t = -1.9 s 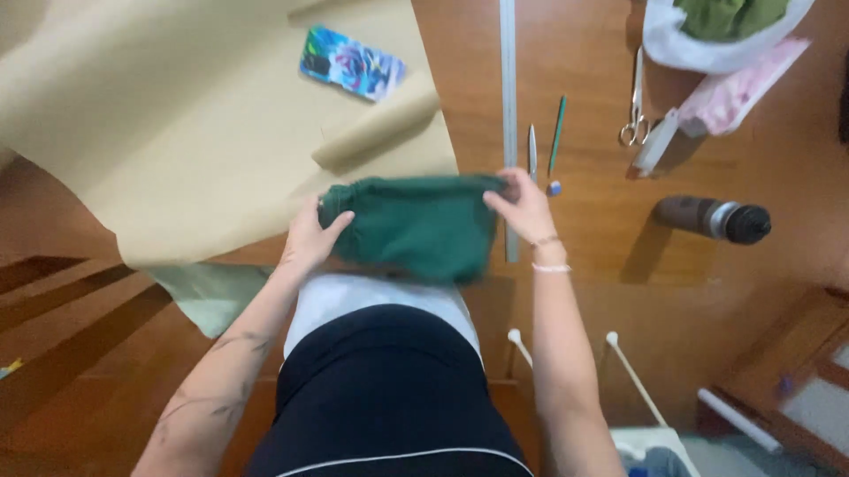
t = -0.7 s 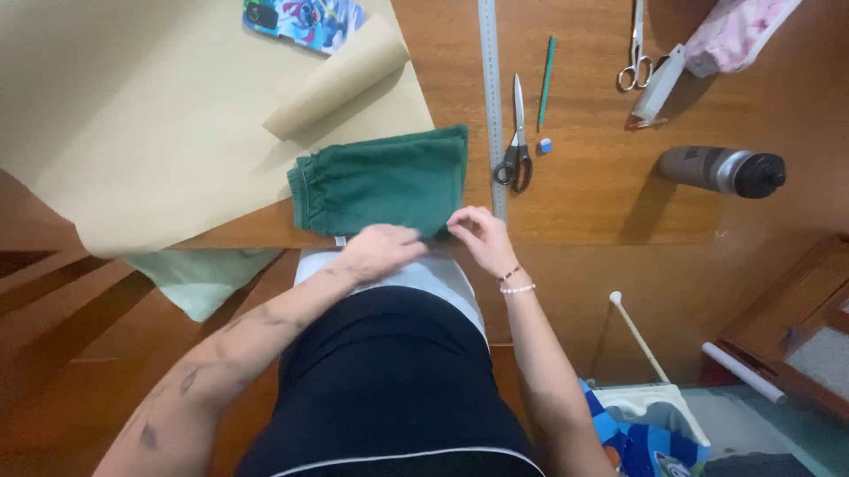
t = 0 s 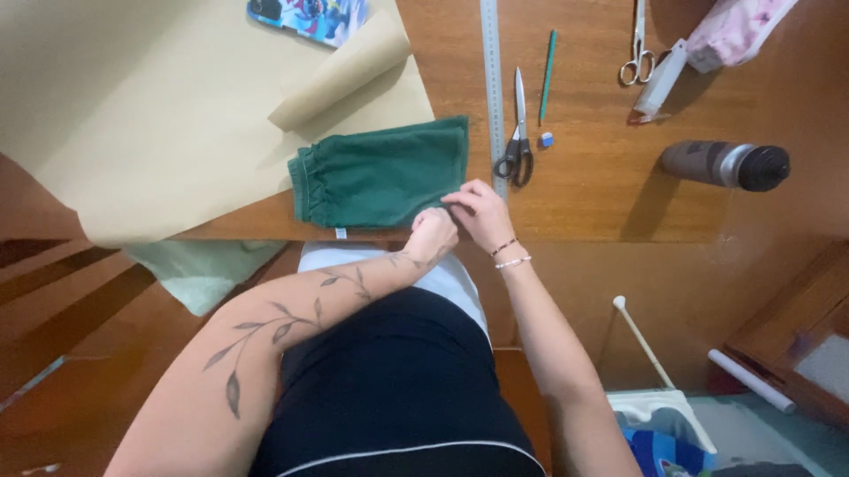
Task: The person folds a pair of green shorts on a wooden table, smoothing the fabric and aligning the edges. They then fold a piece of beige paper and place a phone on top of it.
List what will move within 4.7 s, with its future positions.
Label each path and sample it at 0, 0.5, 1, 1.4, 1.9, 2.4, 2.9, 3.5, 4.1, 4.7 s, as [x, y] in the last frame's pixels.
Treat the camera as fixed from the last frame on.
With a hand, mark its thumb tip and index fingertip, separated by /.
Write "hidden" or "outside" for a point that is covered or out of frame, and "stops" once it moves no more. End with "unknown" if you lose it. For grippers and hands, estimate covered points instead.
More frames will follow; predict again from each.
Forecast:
green shorts: [382, 175] [378, 169] [373, 217] [312, 181] [345, 181] [364, 187] [370, 138] [375, 149] [270, 141] [334, 99]
left hand: [441, 227]/[431, 227] [401, 217]/[420, 214] [367, 245]/[370, 240] [317, 240]/[331, 233] [316, 199]/[327, 184] [348, 201]/[345, 155] [357, 206]/[365, 164] [343, 188]/[340, 171] [343, 182]/[332, 101] [337, 193]/[313, 153]
right hand: [451, 206]/[445, 201] [448, 189]/[435, 181] [412, 274]/[405, 266] [364, 239]/[382, 244] [379, 202]/[372, 172] [390, 194]/[397, 171] [396, 194]/[390, 188] [410, 166]/[400, 157] [340, 183]/[336, 107] [399, 110]/[377, 99]

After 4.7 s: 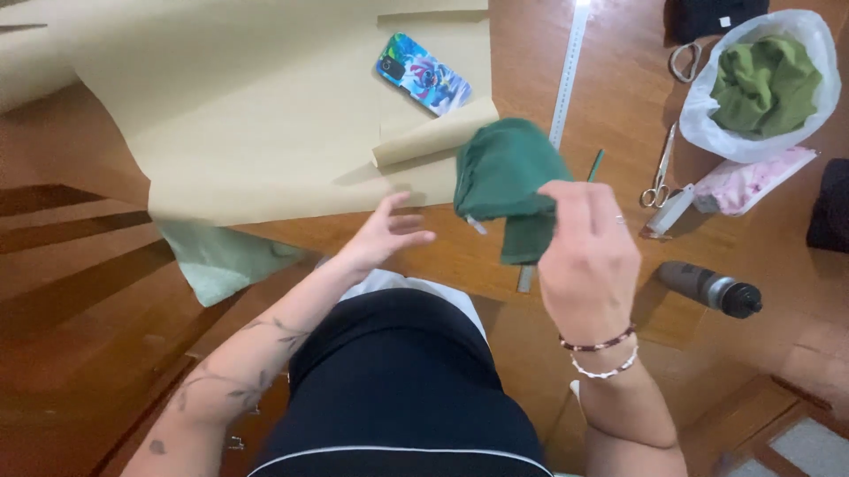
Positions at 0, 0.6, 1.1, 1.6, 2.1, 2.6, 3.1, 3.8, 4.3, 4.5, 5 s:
green shorts: [511, 183] [541, 279] [577, 258] [539, 253] [448, 233] [453, 235] [443, 239] [449, 236] [447, 234] [446, 235] [449, 228]
left hand: [434, 236]/[406, 195] [453, 202]/[450, 137] [449, 237]/[459, 215] [431, 207]/[434, 185] [370, 250]/[374, 250] [375, 233]/[362, 215] [396, 206]/[395, 199] [403, 198]/[399, 198] [403, 197]/[396, 197] [409, 210]/[395, 194] [414, 210]/[398, 190]
right hand: [562, 206]/[544, 193] [614, 269]/[599, 269] [691, 278]/[695, 264] [615, 228]/[610, 229] [480, 292]/[473, 287] [503, 238]/[500, 228] [492, 222]/[492, 207] [493, 215]/[495, 202] [500, 211]/[499, 201] [496, 215]/[499, 207] [509, 207]/[509, 185]

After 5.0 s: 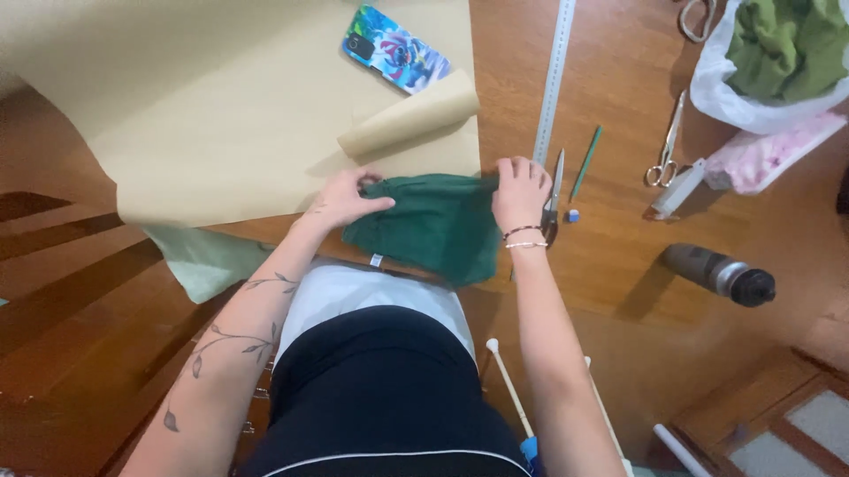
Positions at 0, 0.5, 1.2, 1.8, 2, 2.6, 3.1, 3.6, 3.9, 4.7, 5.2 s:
green shorts: [427, 225] [409, 202] [377, 154] [377, 154] [377, 154] [377, 154] [377, 154] [377, 154] [377, 154] [377, 154] hidden
small beige paper pattern piece: [407, 117] [407, 117] [431, 11] [472, 180] [467, 182] [455, 198] [432, 181] [428, 187] [437, 195] [432, 197] [425, 195]
phone in colorful blue case: [397, 52] [380, 48] outside [484, 105] stops
left hand: [396, 202]/[380, 180] [402, 166]/[393, 134] [380, 62]/[362, 57] [466, 281]/[454, 280] [464, 271]/[460, 276] [387, 143]/[384, 144] [348, 161]/[341, 146] [333, 172]/[359, 135] [410, 240]/[436, 223] [379, 259]/[418, 218] [350, 244]/[398, 212]
right hand: [502, 192]/[501, 169] [383, 82]/[389, 23] [509, 75]/[528, 36] [523, 236]/[561, 235] [473, 274]/[493, 263] [479, 269]/[483, 261] [478, 247]/[490, 251] [476, 246]/[488, 240] [475, 249]/[485, 242] [415, 291]/[423, 247] [428, 269]/[416, 255]

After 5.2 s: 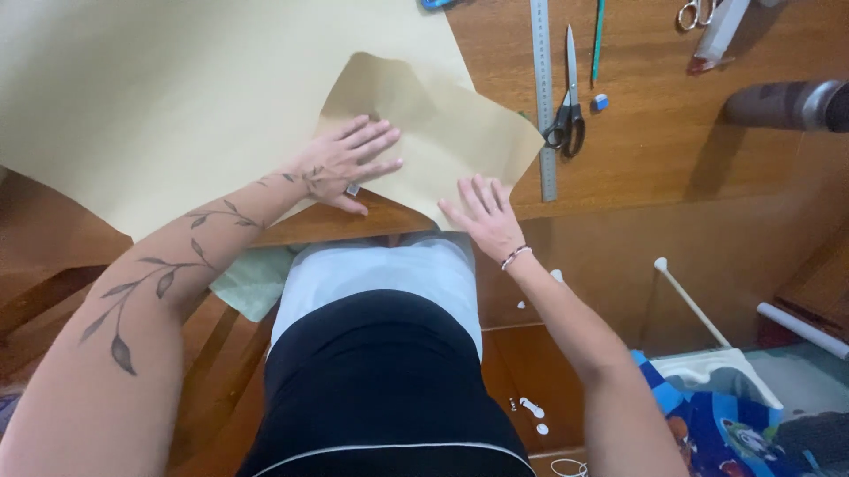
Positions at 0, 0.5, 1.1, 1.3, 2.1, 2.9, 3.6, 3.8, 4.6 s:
green shorts: hidden hidden [413, 218] [402, 166] [399, 136] [404, 138] [405, 132] [408, 136] [417, 142]
small beige paper pattern piece: [427, 135] [431, 138] [369, 127] [360, 221] [402, 146] stops
left hand: [367, 214]/[403, 163] [378, 224]/[402, 161] [317, 174]/[327, 149] [327, 125]/[320, 110] [324, 133]/[294, 123] [327, 135]/[316, 137] [325, 122]/[294, 119] [376, 119]/[372, 89] [483, 80]/[486, 79]
right hand: [457, 214]/[439, 203] [483, 210]/[471, 200] [533, 158]/[530, 152] [477, 108]/[490, 98] [468, 137]/[486, 133] [476, 122]/[482, 129] [479, 115]/[487, 121] [492, 97]/[493, 101] [479, 191]/[483, 195]

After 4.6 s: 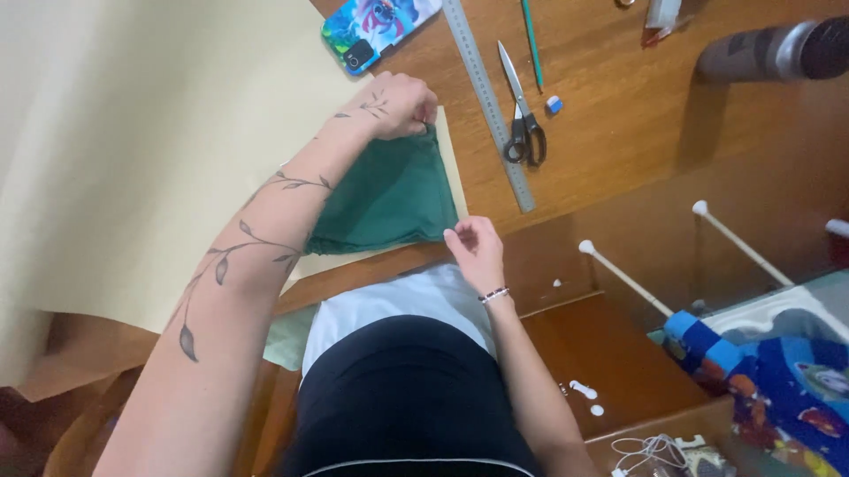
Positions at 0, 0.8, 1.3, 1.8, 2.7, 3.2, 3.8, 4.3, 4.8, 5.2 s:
green shorts: [382, 193] [378, 190] [374, 190] [374, 192] [354, 191] [351, 199] [350, 205] [356, 205] [354, 206] [348, 210]
left hand: [423, 127]/[426, 124] [429, 133]/[420, 129] [418, 126]/[417, 118] [412, 122]/[423, 138] [391, 249]/[393, 242] [373, 259]/[365, 251] [298, 223]/[277, 219] [307, 232]/[291, 218] [299, 226]/[280, 209] [270, 252]/[261, 221]
right hand: [448, 232]/[453, 233] [441, 234]/[454, 230] [439, 238]/[451, 232] [441, 233]/[459, 228] [384, 173]/[382, 135] [381, 180]/[378, 140] [385, 176]/[382, 142] [392, 173]/[390, 151] [408, 172]/[393, 143] [421, 177]/[411, 158]

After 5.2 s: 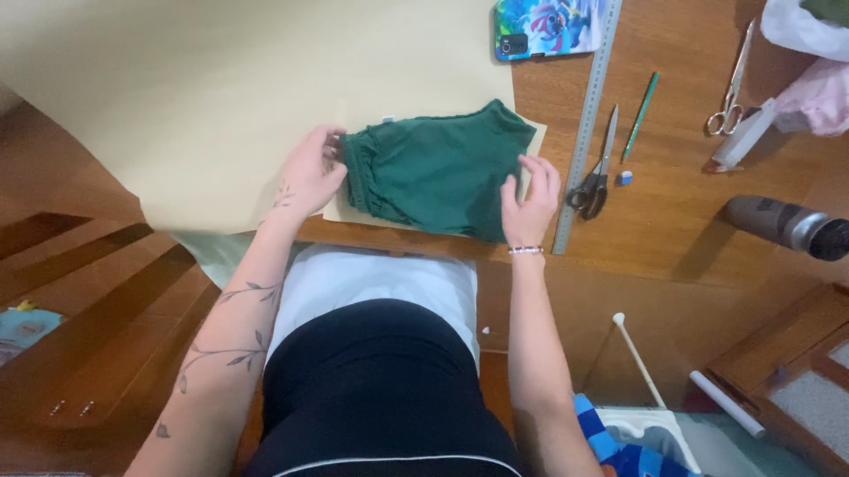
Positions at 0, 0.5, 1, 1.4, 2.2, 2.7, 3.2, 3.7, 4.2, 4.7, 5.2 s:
green shorts: [436, 170] [437, 168] [439, 168] [443, 170] [447, 169] [455, 178] [468, 174] stops
left hand: [336, 167]/[345, 134] [352, 171]/[360, 162] [339, 170]/[358, 158] [368, 141]/[363, 125] [380, 140]/[379, 119] [522, 125]/[520, 126] [530, 121]/[529, 123] [529, 133]/[526, 128] [537, 137]/[524, 131] [542, 128]/[526, 125] [545, 133]/[535, 122]
right hand: [515, 176]/[520, 155] [461, 228]/[460, 225] [465, 242]/[467, 219] [532, 220]/[527, 215] [495, 234]/[518, 217] [504, 229]/[516, 232] [502, 243]/[510, 243] [504, 236]/[517, 240] [506, 238]/[512, 240] [509, 242]/[511, 245] [501, 233]/[512, 236]

